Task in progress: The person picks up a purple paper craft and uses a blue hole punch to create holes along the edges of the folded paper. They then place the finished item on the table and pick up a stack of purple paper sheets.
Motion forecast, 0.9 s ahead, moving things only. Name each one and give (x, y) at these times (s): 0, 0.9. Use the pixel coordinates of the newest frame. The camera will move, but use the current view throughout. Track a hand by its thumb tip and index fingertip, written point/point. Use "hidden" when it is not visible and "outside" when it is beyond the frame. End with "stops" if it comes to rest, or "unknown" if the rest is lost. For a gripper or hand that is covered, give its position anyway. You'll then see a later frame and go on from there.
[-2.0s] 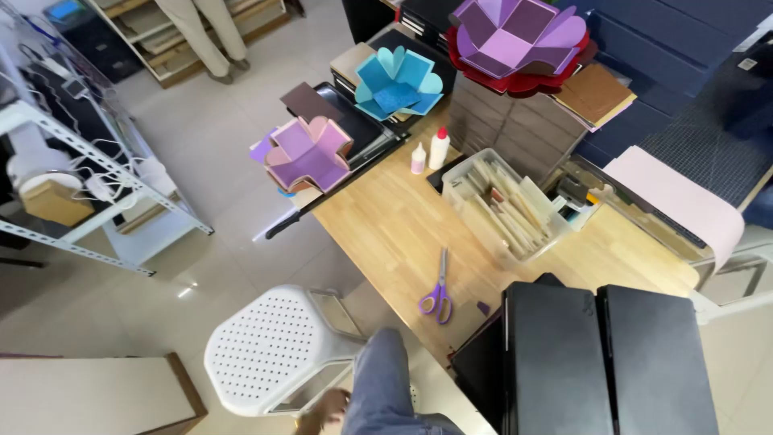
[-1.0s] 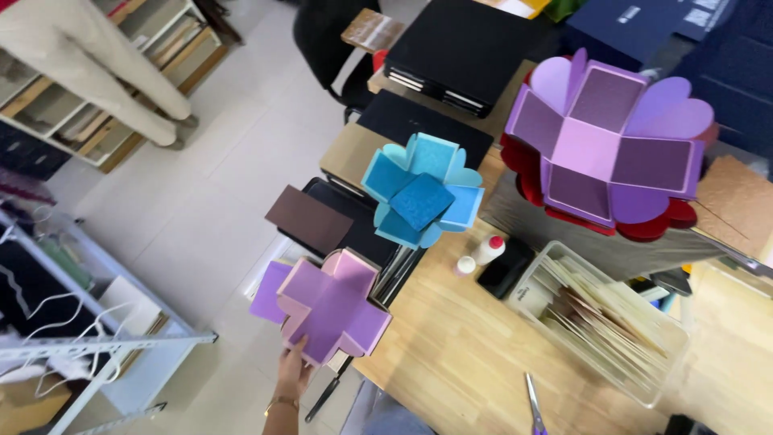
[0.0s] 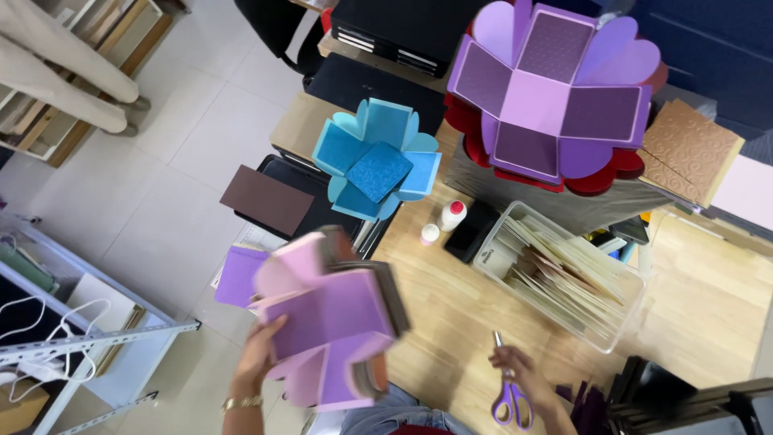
pink and purple folded paper box: (329, 319) (536, 257)
stack of brown folded paper boxes: (389, 308) (540, 268)
left hand: (285, 319)/(287, 311) (496, 219)/(492, 218)
right hand: (503, 352)/(494, 351) (586, 305)/(590, 290)

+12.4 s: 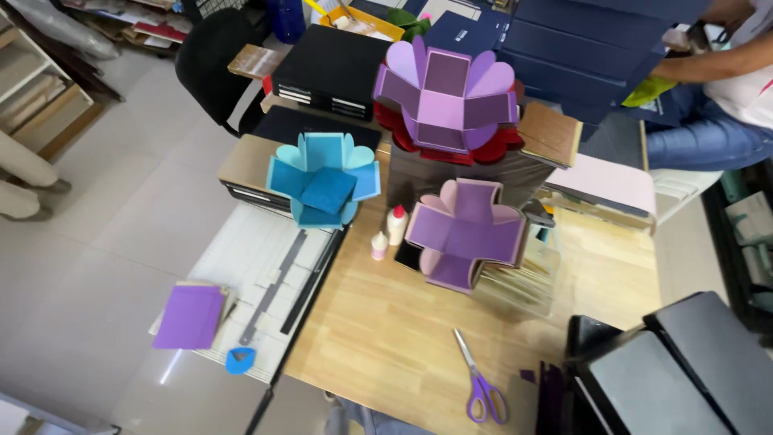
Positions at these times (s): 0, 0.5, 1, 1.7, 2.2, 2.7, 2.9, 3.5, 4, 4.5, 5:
blue hole punch: (240, 360) (240, 360) (240, 360) (240, 360) (240, 366) (262, 408) (251, 425) (282, 415) (355, 434) outside (370, 383)
white paper trimmer: (256, 288) (256, 288) (256, 288) (256, 288) (256, 288) (256, 288) (256, 288) (256, 288) (290, 317) (316, 332) (341, 347)

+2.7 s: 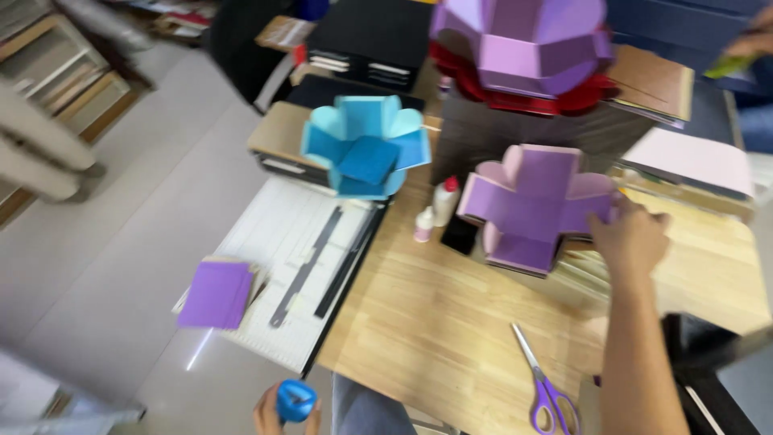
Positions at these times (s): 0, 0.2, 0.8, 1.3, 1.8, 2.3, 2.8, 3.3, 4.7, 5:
pink and purple folded paper box: (534, 211) (534, 211) (534, 211) (534, 211) (534, 211) (534, 211) (534, 211) (534, 211) (565, 202) (510, 305)
blue hole punch: (295, 400) (283, 420) (318, 410) outside outside (426, 380) (392, 358) (393, 357) (345, 337) (322, 354)
white paper trimmer: (290, 266) (290, 266) (290, 266) (325, 301) (353, 320) (380, 340) (369, 336) (368, 334) (345, 357) (345, 357)
left hand: (320, 400)/(281, 384) (306, 418)/(268, 400) (328, 404)/(319, 411) (413, 434)/outside outside (437, 385)/(440, 369) (409, 361)/(390, 350) (411, 360)/(388, 343) (370, 326)/(343, 302) (333, 296)/(380, 287)
right hand: (594, 215)/(612, 198) (595, 218)/(623, 207) (435, 318)/(433, 307) (408, 391)/(411, 378) outside/(452, 404) outside/(498, 407) (495, 429)/(498, 395) (506, 432)/(501, 419) (651, 199)/(646, 204) (658, 344)/(634, 361)

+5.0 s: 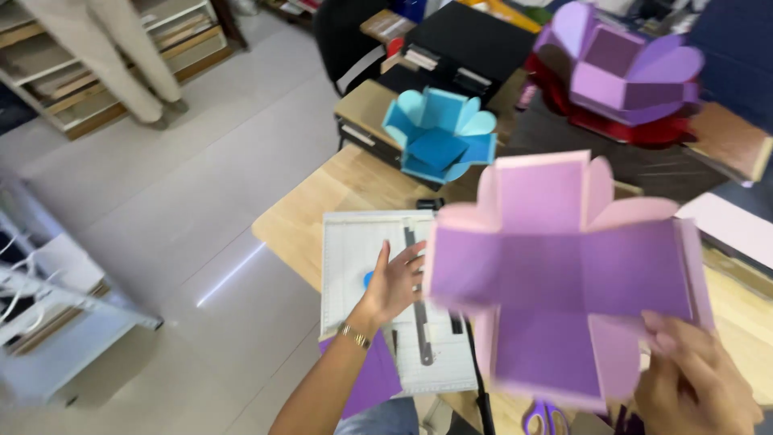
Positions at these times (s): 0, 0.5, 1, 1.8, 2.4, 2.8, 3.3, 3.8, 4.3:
pink and purple folded paper box: (550, 275) (360, 394) (352, 407) (416, 383) (492, 389) (512, 390) (518, 397) (521, 399) (517, 394)
blue hole punch: (370, 280) (370, 280) (372, 281) (490, 285) (545, 314) (567, 315) (591, 316) stops
left hand: (387, 241)/(427, 246) (336, 362)/(324, 373) (313, 337)/(332, 352) (395, 328)/(395, 333) (464, 343)/(459, 355) (492, 324)/(503, 292) (512, 322)/(510, 309) (515, 325)/(518, 304) (512, 323)/(515, 297)
right hand: (677, 330)/(653, 335) (424, 409)/(414, 404) (376, 279)/(392, 270) (500, 287)/(503, 265) (549, 324)/(551, 296) (583, 327)/(574, 297) (610, 324)/(599, 295) (611, 321)/(601, 293) (611, 324)/(603, 301)

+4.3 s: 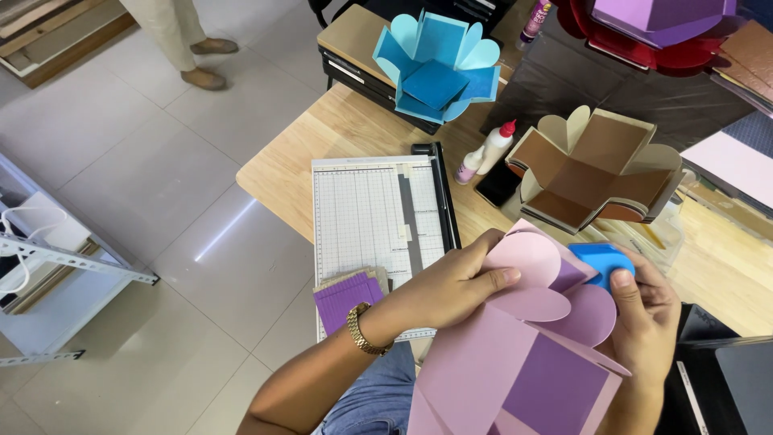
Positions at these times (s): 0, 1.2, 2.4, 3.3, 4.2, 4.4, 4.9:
pink and purple folded paper box: (519, 344) (507, 346) (444, 387) (488, 345) (526, 346) (527, 348) (508, 358)
blue hole punch: (601, 265) (651, 341) (539, 288) (680, 308) (619, 262) (614, 254) (594, 302)
left hand: (515, 273)/(518, 245) (511, 270)/(480, 284) (521, 302)/(486, 312) (488, 260)/(502, 260) (491, 262)/(491, 286) (491, 264)/(475, 289) (480, 265)/(507, 286)
right hand: (618, 270)/(609, 247) (681, 355)/(654, 326) (566, 269)/(557, 280) (737, 315)/(687, 289) (639, 269)/(631, 250) (635, 264)/(627, 240) (627, 315)/(596, 282)

